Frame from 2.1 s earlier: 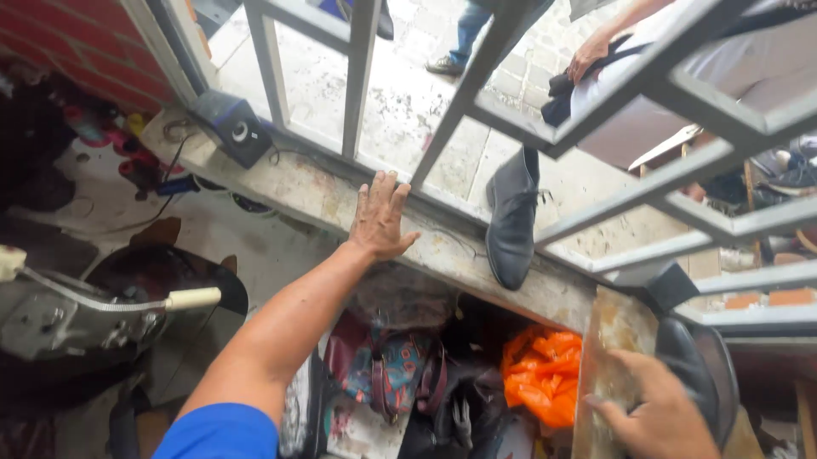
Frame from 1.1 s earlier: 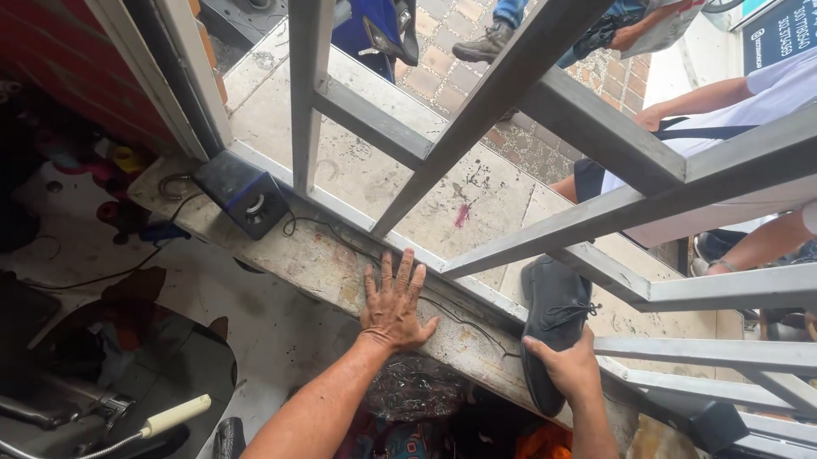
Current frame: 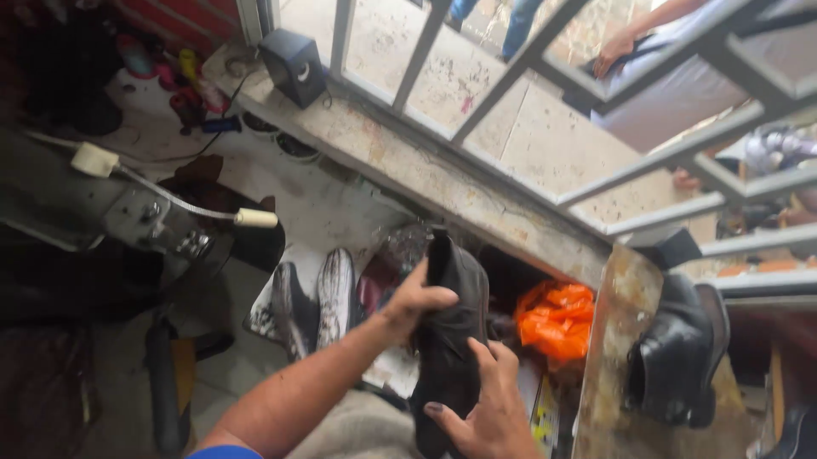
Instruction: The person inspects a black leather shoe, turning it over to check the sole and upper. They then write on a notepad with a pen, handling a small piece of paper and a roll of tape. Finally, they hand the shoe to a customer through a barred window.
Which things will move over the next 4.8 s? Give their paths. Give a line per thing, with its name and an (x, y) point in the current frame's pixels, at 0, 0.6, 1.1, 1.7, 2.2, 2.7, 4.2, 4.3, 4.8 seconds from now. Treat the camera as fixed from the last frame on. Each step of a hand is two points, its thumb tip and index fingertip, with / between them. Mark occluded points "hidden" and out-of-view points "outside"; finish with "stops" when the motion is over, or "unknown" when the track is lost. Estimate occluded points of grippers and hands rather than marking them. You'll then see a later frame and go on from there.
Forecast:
black leather lace-up ankle boot: (452, 334) outside (366, 389) (349, 362) (383, 394) (394, 372) (379, 380) (378, 384) (410, 413)
left hand: (451, 298)/(459, 267) (455, 458)/(466, 391) (369, 367)/(341, 348) (333, 334)/(307, 335) (366, 391)/(348, 352) (432, 434)/(383, 382) (347, 369)/(393, 369) (346, 368)/(392, 370) (413, 425)/(428, 400)
right hand: (431, 410)/(473, 341) (486, 404)/(481, 341) outside/(402, 425) (428, 432)/(415, 410) outside/(414, 418) (412, 456)/(416, 422) outside/(387, 443) outside (434, 425)/(424, 367)

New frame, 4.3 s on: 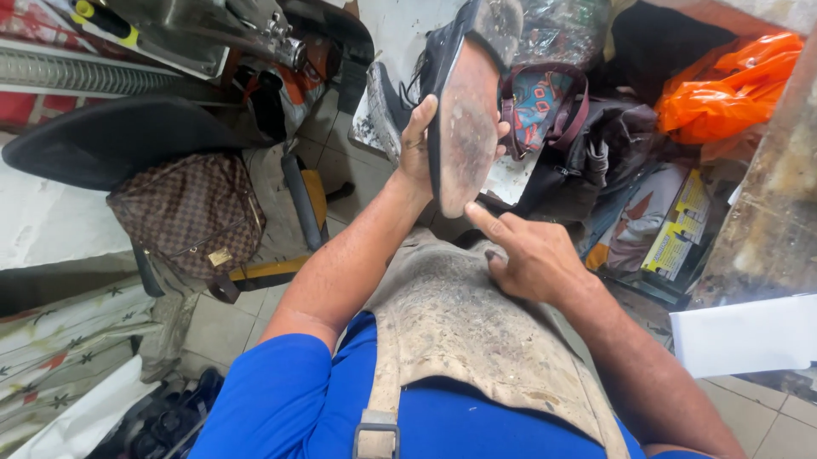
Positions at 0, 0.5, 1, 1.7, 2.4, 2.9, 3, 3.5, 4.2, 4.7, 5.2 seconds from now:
black leather lace-up ankle boot: (463, 108) (496, 113) (502, 96) (503, 155) (477, 191) (481, 191) (493, 190) (492, 195) (772, 77) outside outside
left hand: (429, 99)/(481, 105) (500, 128)/(521, 117) (527, 128)/(479, 90) (494, 194)/(522, 111) (464, 199)/(508, 159) (476, 192)/(514, 166) (485, 195)/(517, 175) (487, 215)/(519, 174) outside outside outside
right hand: (492, 259)/(466, 201) (532, 177)/(520, 103) (497, 205)/(536, 137) (609, 199)/(562, 158) (574, 126)/(524, 103) (517, 277)/(498, 252) (528, 267)/(517, 215) (691, 244)/(716, 192) outside outside outside

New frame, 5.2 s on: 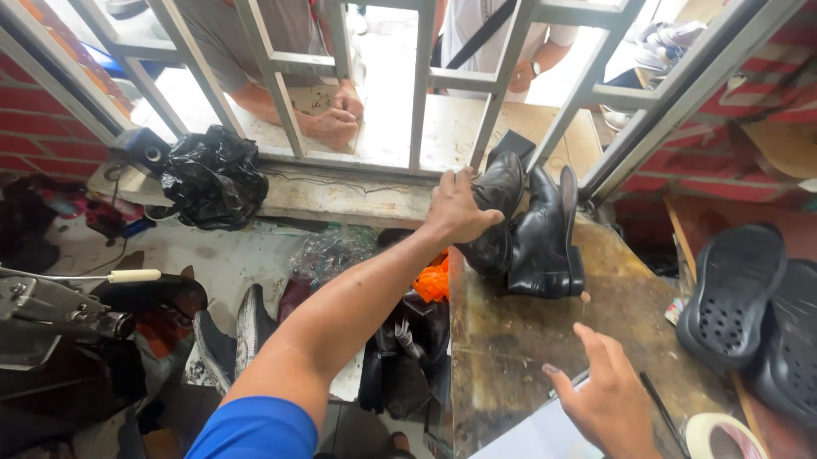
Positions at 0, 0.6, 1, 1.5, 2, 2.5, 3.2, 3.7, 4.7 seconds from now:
black leather lace-up ankle boot: (493, 214) (500, 251) stops
white receipt notepad: (536, 436) (536, 436) (536, 436) (570, 447) (573, 446) (582, 451) (538, 450) (538, 456) outside
black pen: (664, 413) (664, 413) (664, 413) (655, 388) outside (690, 446) (682, 456) (650, 368) outside
left hand: (501, 216)/(468, 168) (407, 395)/(378, 269) outside outside/(595, 432) (575, 445)/(574, 418) outside/(562, 436) outside/(575, 440) (576, 456)/(565, 437) outside
right hand: (551, 373)/(578, 326) outside outside (681, 423)/(672, 408) outside (650, 458)/(670, 439) outside/(661, 446) (645, 373)/(630, 354) outside

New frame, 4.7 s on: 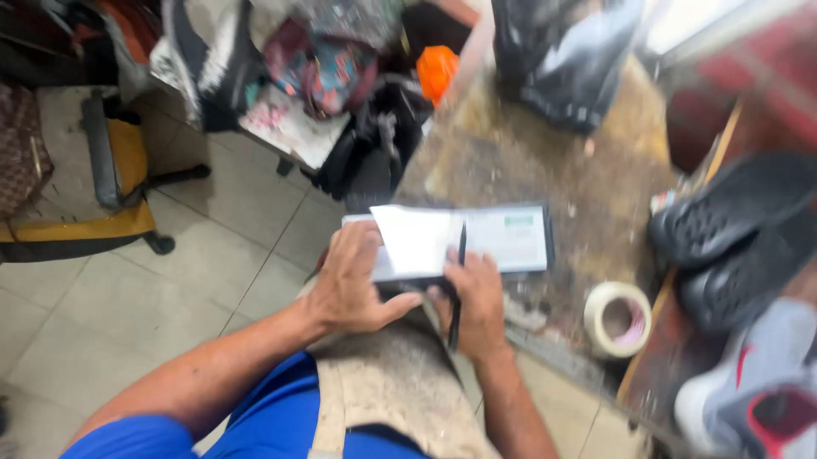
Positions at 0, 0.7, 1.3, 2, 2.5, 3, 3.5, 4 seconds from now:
white receipt notepad: (447, 242) (448, 249) (453, 235) (457, 231) (473, 240) (512, 258) (696, 397) hidden
black pen: (457, 286) (547, 300) (559, 316) (576, 237) (576, 237) (576, 237) (576, 237) hidden
left hand: (418, 296)/(389, 240) (454, 279)/(447, 266) (447, 278)/(454, 255) (437, 279)/(451, 255) (444, 281)/(458, 258) (480, 262)/(487, 236) outside (558, 449)/(552, 424)
right hand: (434, 291)/(445, 268) (546, 285)/(548, 267) (526, 281)/(530, 281) (555, 265)/(577, 252) (587, 324)/(609, 311) (490, 411)/(486, 392) outside outside

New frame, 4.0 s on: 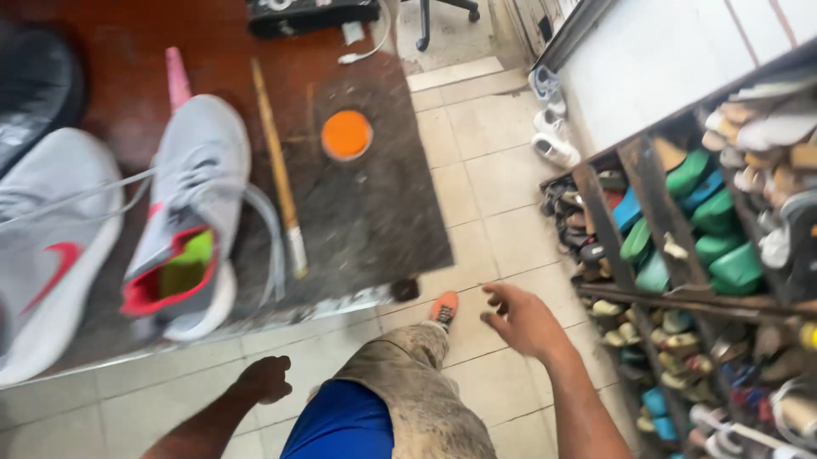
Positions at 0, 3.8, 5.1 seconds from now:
clear ballpoint pen with black cap: hidden outside (455, 307)
left hand: (293, 390)/(290, 369) outside (464, 438)/(439, 453)
right hand: (486, 318)/(485, 293) outside (462, 341)/(446, 341)

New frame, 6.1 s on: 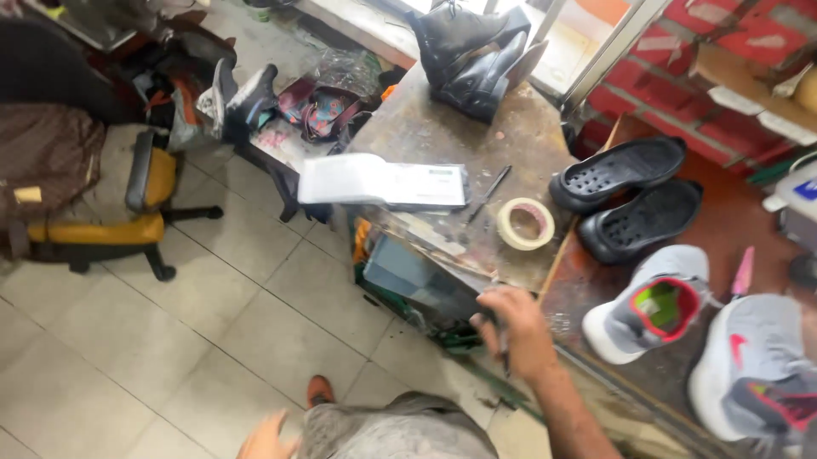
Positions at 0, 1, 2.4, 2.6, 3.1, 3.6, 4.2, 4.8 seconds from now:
white receipt notepad: (386, 182) (393, 209) (388, 211) (391, 210) (396, 216) (397, 228) (394, 218) (390, 212)
clear ballpoint pen with black cap: (499, 338) (461, 213) (443, 182) (446, 192) (446, 210) (462, 217) (456, 214) (432, 183)
left hand: (291, 417)/(278, 384) (367, 221)/(385, 189) (352, 198)/(379, 179) (350, 210)/(380, 179) (356, 213)/(386, 196) (377, 212)/(390, 209) (356, 210)/(388, 197) (348, 211)/(385, 187)
right hand: (479, 318)/(481, 304) (449, 195)/(444, 189) (442, 169)/(440, 171) (447, 171)/(449, 167) (451, 194)/(446, 187) (462, 202)/(463, 200) (455, 196)/(456, 189) (411, 172)/(408, 168)

